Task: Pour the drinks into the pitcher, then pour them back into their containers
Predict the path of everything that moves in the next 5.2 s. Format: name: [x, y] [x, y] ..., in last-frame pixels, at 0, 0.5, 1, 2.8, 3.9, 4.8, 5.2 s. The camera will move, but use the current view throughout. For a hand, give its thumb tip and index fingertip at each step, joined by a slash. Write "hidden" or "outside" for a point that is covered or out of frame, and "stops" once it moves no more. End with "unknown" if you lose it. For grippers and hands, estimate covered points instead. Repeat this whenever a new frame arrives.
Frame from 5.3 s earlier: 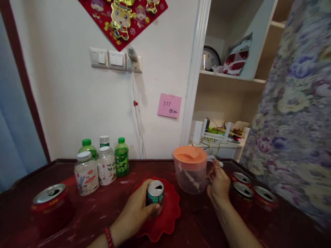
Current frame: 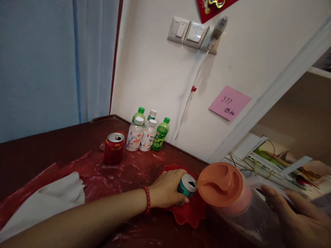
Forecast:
clear pitcher with orange lid: [234, 202] [235, 201] [234, 201] [232, 201] [232, 201] [232, 200] [238, 193]
left hand: [189, 206]/[190, 180] [188, 205]/[189, 180] [188, 205]/[189, 181] [188, 205]/[189, 182] [188, 205]/[190, 182] [186, 204]/[190, 182] [186, 197]/[192, 178]
right hand: [265, 187]/[266, 193] [264, 187]/[266, 193] [262, 187]/[264, 195] [262, 187]/[265, 196] [258, 185]/[262, 197] [258, 183]/[258, 192] [282, 180]/[273, 198]

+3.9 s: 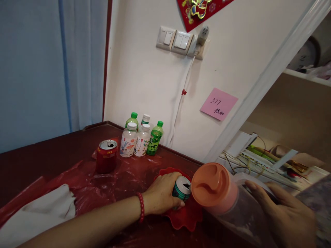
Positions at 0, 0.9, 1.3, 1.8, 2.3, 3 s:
clear pitcher with orange lid: [226, 200] [226, 199] [232, 192] [227, 177] [223, 171] [251, 174]
left hand: [184, 209]/[185, 185] [182, 208]/[185, 185] [182, 201]/[187, 180] [184, 197]/[188, 177] [185, 198]/[189, 178] [188, 196]/[190, 177]
right hand: [247, 182]/[253, 193] [247, 180]/[249, 189] [269, 175]/[264, 193] [267, 185]/[252, 191] [257, 185]/[245, 186] [241, 176]/[239, 180]

